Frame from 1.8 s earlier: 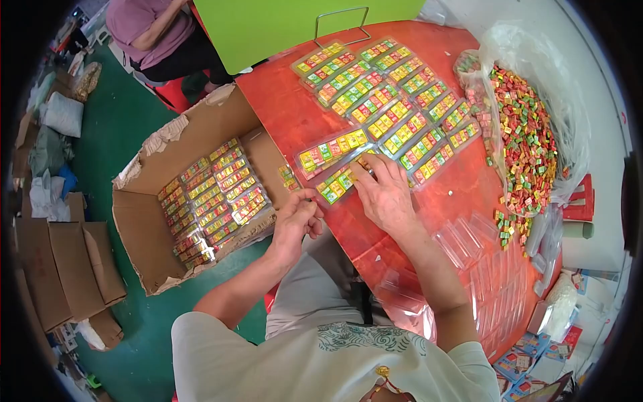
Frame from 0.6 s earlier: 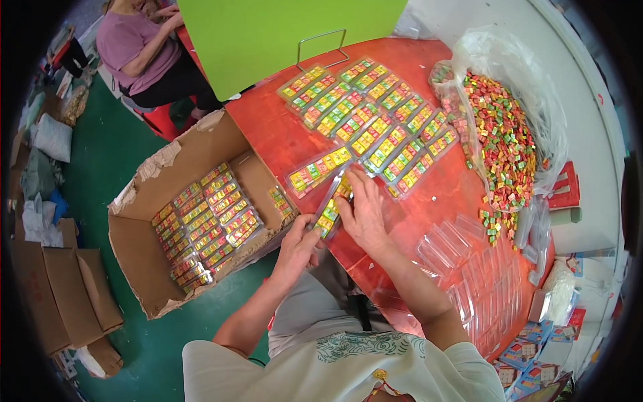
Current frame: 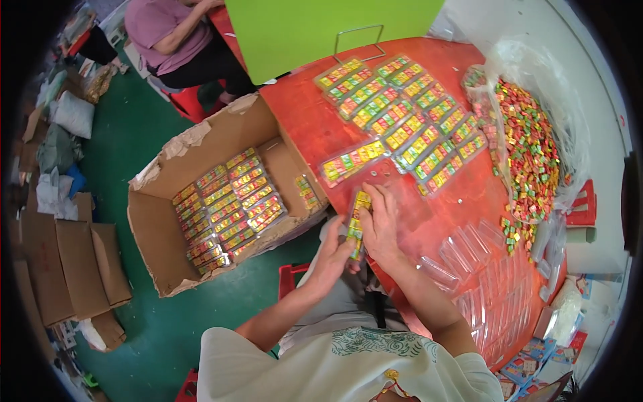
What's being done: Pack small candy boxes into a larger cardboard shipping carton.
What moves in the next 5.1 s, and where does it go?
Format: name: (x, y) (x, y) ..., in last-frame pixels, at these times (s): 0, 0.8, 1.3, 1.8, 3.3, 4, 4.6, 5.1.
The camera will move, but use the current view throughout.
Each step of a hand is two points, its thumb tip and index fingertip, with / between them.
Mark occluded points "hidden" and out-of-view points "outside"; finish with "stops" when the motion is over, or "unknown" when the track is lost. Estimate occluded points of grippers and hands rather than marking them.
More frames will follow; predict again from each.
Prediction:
stack of clear candy boxes: (358, 223) (263, 186) (289, 203) (302, 197) hidden hidden hidden hidden
large plastic bag of candies: (528, 141) (528, 141) (528, 141) (528, 141) (538, 136) (549, 144) (537, 143) (537, 143)
red plastic basin: hidden hidden hidden hidden (89, 177) (89, 177) (89, 177) (160, 168)
left hand: (352, 239)/(347, 220) (269, 194)/(271, 185) (298, 210)/(292, 208) (297, 210)/(297, 205) (477, 106)/(479, 102) (493, 57)/(494, 54) (180, 292)/(189, 278) (83, 332)/(93, 313)
right hand: (364, 210)/(368, 185) (369, 219)/(379, 183) (416, 239)/(427, 212) (407, 251)/(411, 225) (523, 181)/(519, 186) (516, 206)/(514, 188) (413, 74)/(386, 51) (267, 9)/(229, 18)

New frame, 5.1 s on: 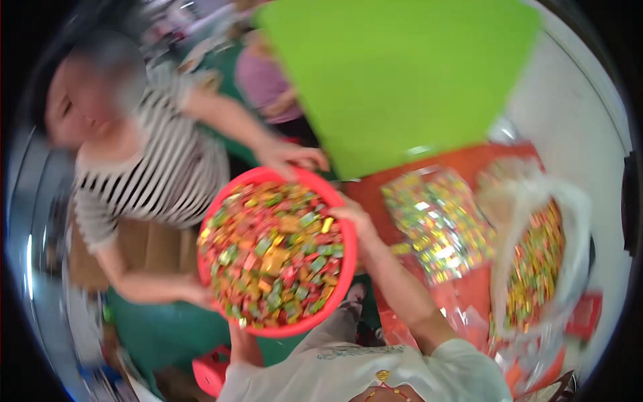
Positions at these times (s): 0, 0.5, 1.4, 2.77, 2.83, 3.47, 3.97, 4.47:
large plastic bag of candies: (532, 256) (532, 256) (532, 256) (531, 246) (529, 246) (568, 273) stops
red plastic basin: (276, 251) (487, 327) (547, 243) (576, 210) (574, 223) (580, 263) (436, 276) hidden
left hand: (168, 301)/(182, 292) (242, 275)/(280, 274) (515, 220)/(527, 231) (528, 166)/(528, 160) (528, 167)/(529, 163) (504, 178)/(505, 173) (284, 251)/(302, 237) (322, 273)/(332, 268)
right hand: (331, 210)/(315, 190) (525, 317)/(515, 290) (585, 251)/(583, 246) (597, 174)/(601, 189) (602, 177)/(604, 192) (593, 316)/(608, 293) (446, 341)/(453, 327) (469, 274)/(483, 254)

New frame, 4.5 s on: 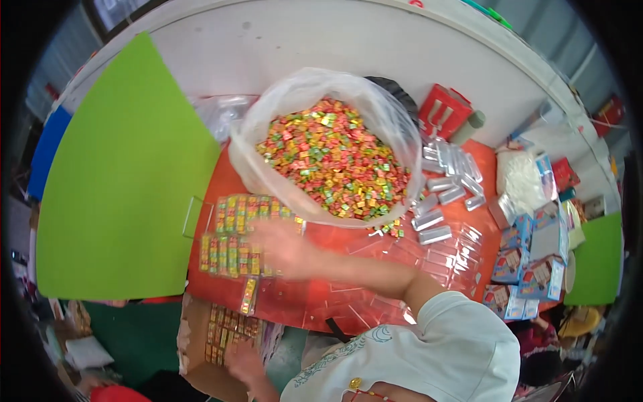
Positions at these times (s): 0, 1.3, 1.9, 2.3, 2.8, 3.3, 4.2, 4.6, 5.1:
large plastic bag of candies: (330, 153) (319, 130) (331, 137) (312, 135) (311, 139) (313, 150) (315, 157) stops
left hand: (234, 356)/(234, 347) (348, 180)/(346, 179) (371, 168)/(369, 167) (351, 185)/(352, 173) (287, 177)/(279, 163) (283, 148)/(270, 132) (312, 303)/(320, 294) (257, 345)/(254, 333) (235, 287)/(238, 289)
right hand: (265, 265)/(248, 248) (385, 161)/(390, 153) (412, 127)/(415, 132) (379, 117)/(388, 103) (325, 141)/(323, 144) (333, 161)/(330, 150) (308, 241)/(306, 234) (299, 286)/(292, 278) (249, 282)/(253, 282)

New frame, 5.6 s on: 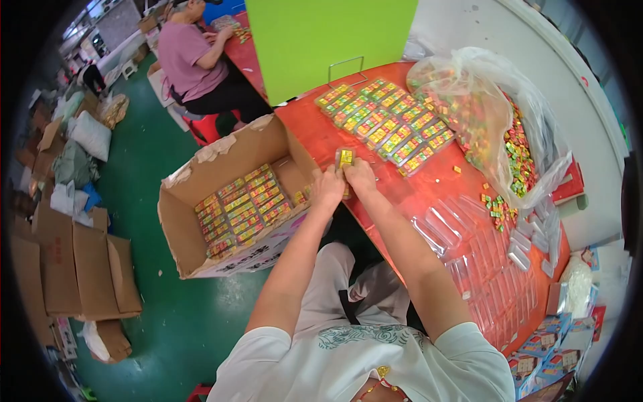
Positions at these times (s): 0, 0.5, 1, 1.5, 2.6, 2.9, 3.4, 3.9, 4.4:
stack of clear candy boxes: (346, 169) (318, 179) (284, 161) (286, 173) (302, 178) (308, 180) hidden hidden hidden
stack of clear candy boxes: (416, 161) (416, 161) (416, 161) (416, 161) (416, 161) (416, 161) (416, 161) (416, 168) (393, 198)
left hand: (340, 169)/(334, 171) (315, 184)/(314, 179) (285, 162)/(286, 154) (289, 173)/(287, 169) (306, 182)/(304, 183) (314, 192)/(313, 192) (288, 162)/(284, 158) (345, 192)/(346, 180) (365, 210)/(355, 194)
right hand: (345, 164)/(351, 165) (324, 178)/(325, 172) (287, 156)/(290, 152) (315, 187)/(307, 168) (320, 198)/(311, 181) (322, 197)/(313, 180) (435, 152)/(439, 151) (429, 156)/(433, 160) (406, 184)/(407, 182)

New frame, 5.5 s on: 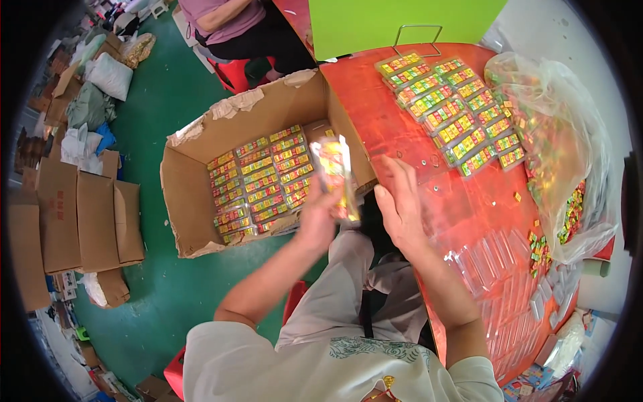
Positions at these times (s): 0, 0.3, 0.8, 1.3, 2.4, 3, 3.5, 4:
stack of clear candy boxes: (336, 181) (305, 147) (321, 151) (317, 151) (318, 153) (319, 146) stops
left hand: (338, 185)/(332, 166) (313, 149)/(307, 142) (326, 153)/(316, 146) (322, 152)/(314, 148) (325, 168)/(321, 165) (332, 155)/(334, 146) (426, 206)/(429, 193) (434, 193)/(431, 179)
right hand: (379, 189)/(387, 161) (384, 208)/(387, 180) (383, 219)/(384, 192) (383, 220)/(382, 192) (383, 218)/(382, 192) (436, 190)/(442, 178) (483, 148)/(486, 157) (478, 150)/(484, 156)

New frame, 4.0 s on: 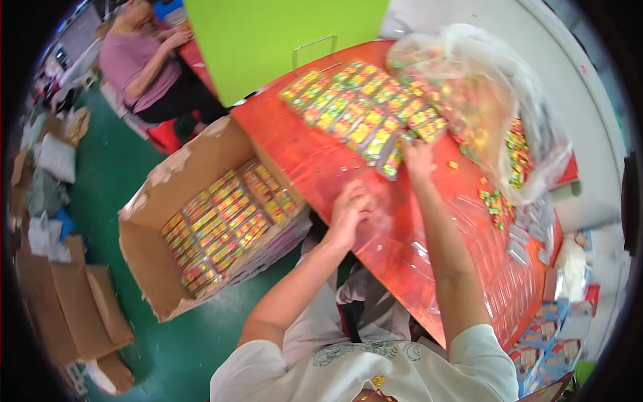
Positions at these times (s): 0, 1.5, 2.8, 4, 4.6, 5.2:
stack of clear candy boxes: (394, 157) (345, 231) (255, 183) (241, 195) (271, 229) (277, 227)
left hand: (359, 195)/(355, 183) (335, 235)/(336, 223) (263, 233)/(242, 218) (239, 195)/(243, 187) (279, 219)/(277, 218) (285, 221)/(277, 220)
right hand: (394, 139)/(403, 142) (344, 212)/(349, 201) (248, 180)/(245, 179) (232, 189)/(237, 177) (312, 227)/(293, 200) (305, 232)/(289, 211)

